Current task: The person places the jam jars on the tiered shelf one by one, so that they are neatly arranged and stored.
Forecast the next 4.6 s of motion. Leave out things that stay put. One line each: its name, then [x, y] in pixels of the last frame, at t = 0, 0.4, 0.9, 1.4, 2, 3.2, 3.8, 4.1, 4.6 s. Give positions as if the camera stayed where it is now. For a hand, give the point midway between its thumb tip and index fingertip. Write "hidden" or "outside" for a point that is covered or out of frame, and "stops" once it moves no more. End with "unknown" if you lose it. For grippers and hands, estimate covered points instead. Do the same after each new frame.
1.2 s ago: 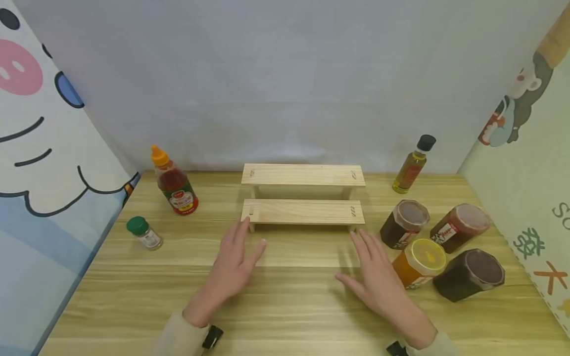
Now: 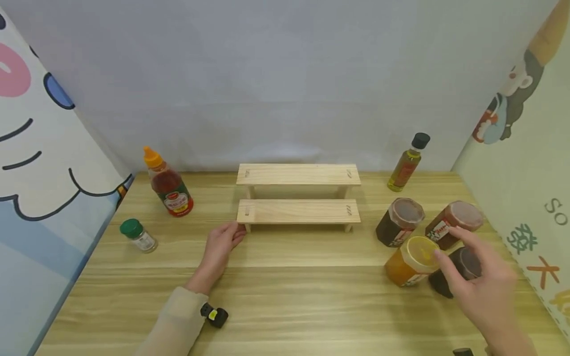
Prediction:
dark purple jam jar: [460, 270] [460, 270] [460, 270] [460, 270] [462, 272] [481, 260] [500, 235] [475, 217] [382, 197]
right hand: [429, 235] [460, 236] [472, 253] [446, 264] [438, 269] [454, 259] [471, 235] [448, 220] [366, 206]

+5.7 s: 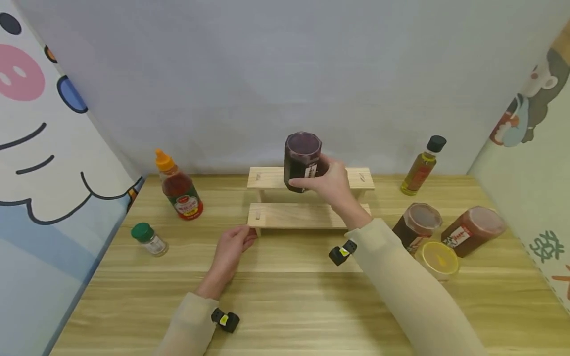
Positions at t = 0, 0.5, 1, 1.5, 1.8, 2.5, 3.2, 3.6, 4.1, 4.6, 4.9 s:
dark purple jam jar: [302, 162] [289, 157] stops
right hand: [292, 171] [281, 165] [280, 166] [299, 169] [306, 181] [332, 210] [393, 221] [420, 242] [419, 259] [412, 263] [411, 263]

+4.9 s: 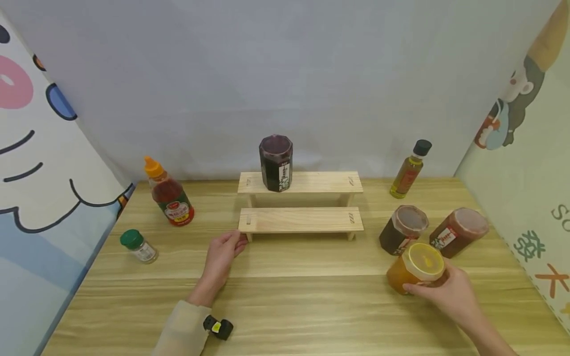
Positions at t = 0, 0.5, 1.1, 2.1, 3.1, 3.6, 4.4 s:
orange jam jar: [415, 268] [397, 254] [357, 205] [334, 164] [328, 161] stops
right hand: [401, 265] [384, 254] [346, 205] [323, 169] [317, 165] [333, 168] [369, 192]

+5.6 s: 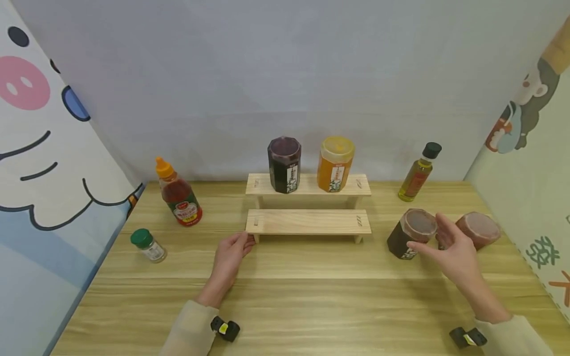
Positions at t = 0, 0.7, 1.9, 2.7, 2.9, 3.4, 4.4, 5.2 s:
dark brown jam jar: [411, 233] [411, 234] [392, 221] [348, 214] [338, 214] [313, 210] [285, 207] [284, 207]
right hand: [413, 224] [399, 236] [380, 223] [338, 216] [328, 214] [304, 209] [278, 208] [277, 208]

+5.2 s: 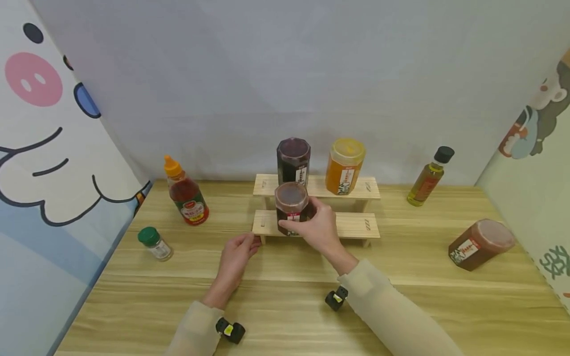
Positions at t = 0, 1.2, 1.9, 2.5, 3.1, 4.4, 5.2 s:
red jam jar: [481, 244] [481, 244] [481, 244] [481, 244] [481, 244] [480, 244] [458, 243]
right hand: [284, 209] [315, 216] [369, 236] [407, 248] [453, 242] [464, 240] [441, 237]

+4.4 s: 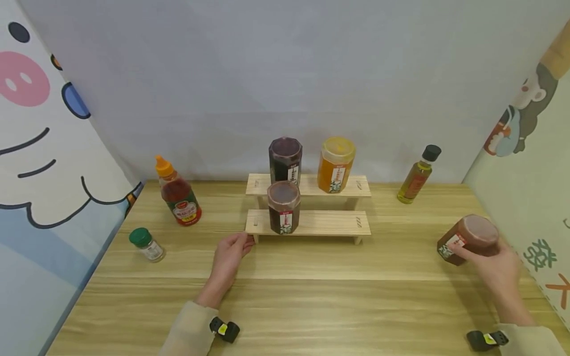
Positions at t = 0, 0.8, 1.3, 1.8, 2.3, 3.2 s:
red jam jar: [468, 239] [446, 238] [413, 227] [373, 214] [347, 208] [338, 208]
right hand: [452, 236] [430, 233] [398, 224] [360, 211] [336, 206] [328, 206]

